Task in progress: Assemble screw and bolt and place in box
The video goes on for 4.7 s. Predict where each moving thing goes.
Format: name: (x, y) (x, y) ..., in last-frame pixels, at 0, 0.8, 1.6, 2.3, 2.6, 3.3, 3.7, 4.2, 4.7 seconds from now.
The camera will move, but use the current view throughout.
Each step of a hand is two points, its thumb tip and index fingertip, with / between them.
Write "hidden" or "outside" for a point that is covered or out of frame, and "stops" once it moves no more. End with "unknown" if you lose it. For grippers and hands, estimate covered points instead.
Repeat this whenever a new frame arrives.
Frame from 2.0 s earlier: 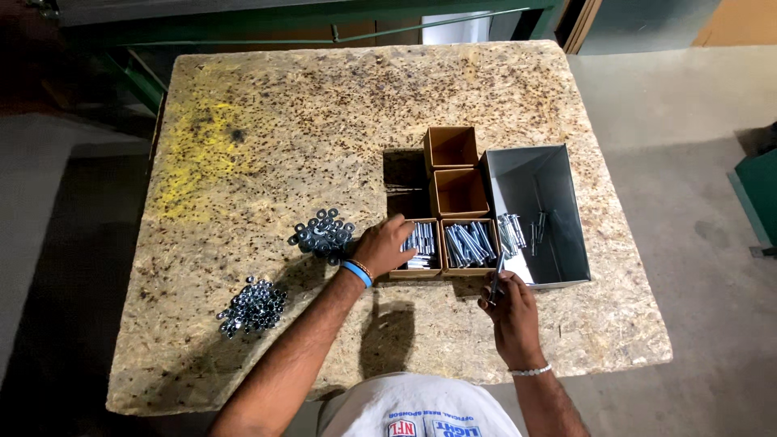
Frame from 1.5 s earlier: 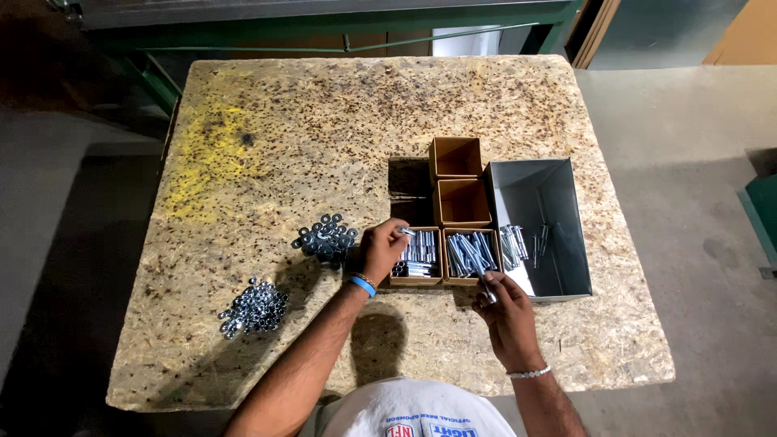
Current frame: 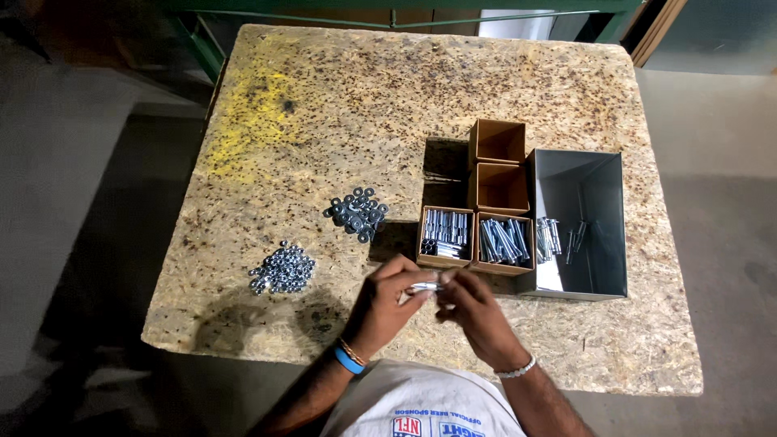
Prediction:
steel bolt: (433, 286) (442, 297) (430, 290) (401, 291) (391, 293) (418, 292) (477, 287) (539, 277) (573, 266)
steel anchor sleeve: (422, 286) (440, 296) (430, 290) (401, 291) (391, 293) (419, 293) (478, 287) (539, 277) (573, 266)
steel washer: hidden hidden (416, 280) (394, 279) (384, 284) (411, 288) (468, 284) (529, 275) (563, 263)
steel hex nut: hidden hidden hidden hidden (310, 292) (404, 286) (468, 283) (541, 274) (571, 261)
left hand: (428, 295)/(435, 274) (367, 239)/(362, 235) (412, 295)/(416, 282) (299, 289)/(299, 293) (327, 287)/(324, 282) (415, 293)/(405, 286) (470, 284)/(470, 281) (535, 281)/(549, 267) (563, 263)/(574, 257)
right hand: (450, 285)/(440, 288) (446, 293)/(451, 300) (428, 282)/(434, 294) (403, 285)/(407, 297) (392, 289)/(396, 302) (426, 289)/(424, 302) (485, 282)/(487, 296) (549, 274)/(553, 287) (581, 265)/(580, 273)

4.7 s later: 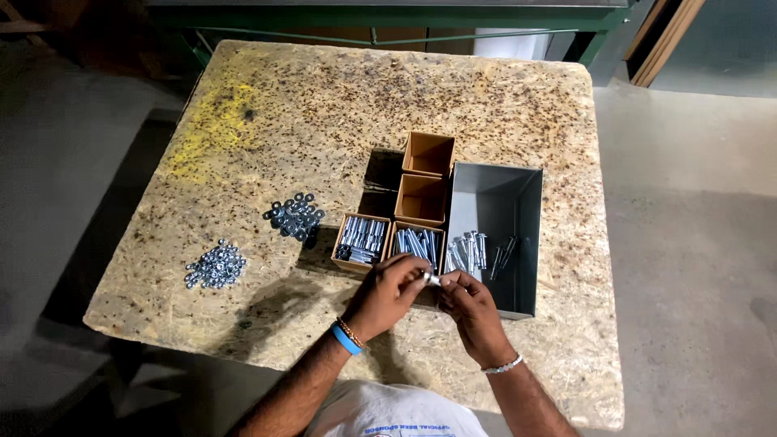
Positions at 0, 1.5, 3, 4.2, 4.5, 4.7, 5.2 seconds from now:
steel bolt: (437, 282) (442, 300) hidden hidden hidden hidden hidden
steel anchor sleeve: (437, 282) (443, 302) hidden hidden hidden hidden hidden
steel bolt: hidden hidden hidden (401, 282) (395, 289) (392, 293) (350, 277)
left hand: (416, 279)/(428, 273) (399, 284)/(406, 274) (224, 273)/(231, 277) (321, 248)/(312, 251) (324, 251)/(312, 259) (322, 249)/(318, 240) (289, 247)/(291, 237)
right hand: (446, 281)/(444, 289) (446, 297)/(441, 299) (376, 231)/(378, 236) (401, 265)/(396, 257) (395, 274)/(389, 266) (394, 281)/(385, 272) (348, 282)/(352, 273)

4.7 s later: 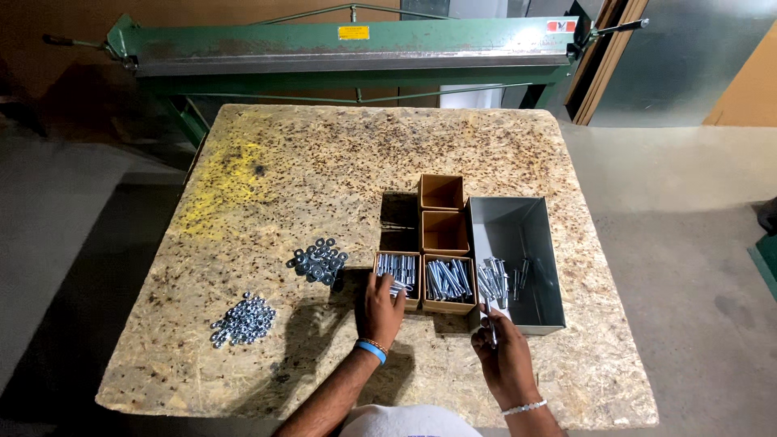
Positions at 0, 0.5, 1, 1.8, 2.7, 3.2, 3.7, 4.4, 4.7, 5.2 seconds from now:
steel bolt: (490, 325) (455, 311) (418, 321) (431, 332) (364, 339) (355, 339) (375, 340) (387, 335) (415, 336) (425, 334)
steel anchor sleeve: hidden (398, 290) (396, 316) (429, 331) (364, 339) (357, 340) (375, 340) (388, 334) (417, 337) (426, 333)
steel washer: hidden hidden hidden hidden (342, 339) (345, 333) (366, 332) (377, 333) (397, 335) (408, 332)
steel hex nut: hidden hidden hidden hidden hidden hidden (222, 347) (363, 333) (390, 335) (400, 332)
left hand: (401, 290)/(395, 283) (391, 288)/(389, 278) (391, 320)/(392, 307) (341, 290)/(337, 289) (334, 344)/(335, 334) (324, 351)/(318, 337) (224, 344)/(221, 344) (365, 338)/(368, 324) (392, 340)/(392, 328) (403, 338)/(402, 325)
right hand: (491, 313)/(479, 306) (457, 316)/(454, 308) (425, 318)/(421, 319) (432, 332)/(433, 332) (359, 334)/(358, 332) (353, 335)/(354, 339) (372, 335)/(379, 333) (389, 334)/(392, 335) (405, 338)/(409, 338) (414, 336)/(420, 334)

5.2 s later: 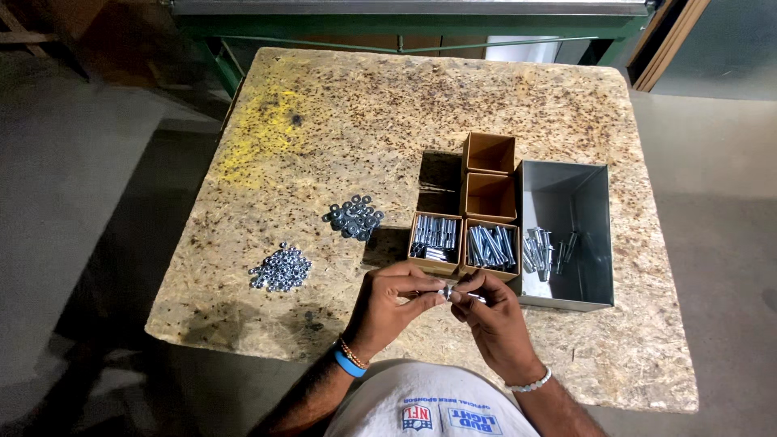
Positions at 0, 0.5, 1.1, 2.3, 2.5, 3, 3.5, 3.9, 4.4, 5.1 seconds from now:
steel bolt: (467, 296) (467, 290) (467, 286) (463, 283) (461, 287) (449, 304) (554, 247) hidden hidden hidden
steel anchor sleeve: (469, 296) (469, 290) (469, 286) (465, 283) (465, 288) (450, 305) (556, 247) hidden hidden hidden
left hand: (446, 299)/(446, 285) (442, 282)/(441, 282) (437, 289)/(445, 281) (429, 275)/(439, 274) (438, 279)/(434, 285) (436, 293)/(442, 289) (409, 286)/(411, 279) (400, 286)/(402, 280) (420, 283)/(417, 286) (443, 253)/(429, 248)
right hand: (455, 298)/(462, 297) (449, 292)/(460, 291) (450, 288)/(463, 290) (452, 286)/(459, 283) (449, 290)/(456, 286) (449, 305)/(449, 330) (544, 249)/(544, 243) (527, 243)/(531, 237) (487, 260)/(491, 261) (539, 280)/(526, 265)

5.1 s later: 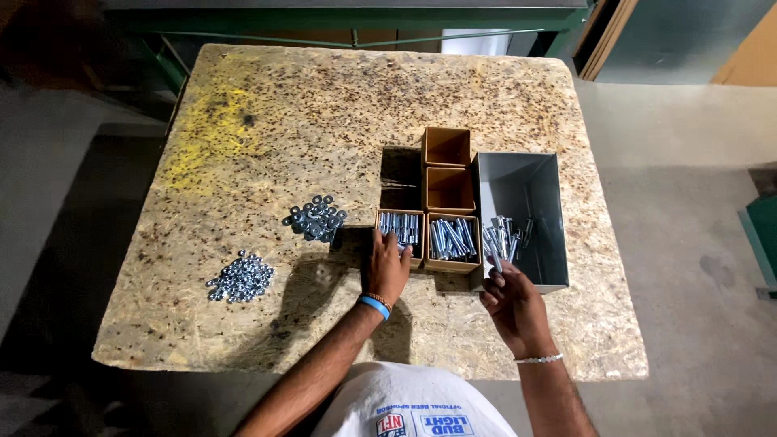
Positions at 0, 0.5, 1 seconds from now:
steel bolt: (495, 259) (464, 272) (407, 293)
steel anchor sleeve: hidden (404, 253) (380, 294)
left hand: (410, 250)/(396, 246) (388, 245)/(372, 243) (366, 293)/(351, 291)
right hand: (502, 271)/(489, 257) (471, 277)/(461, 269) (415, 294)/(407, 290)

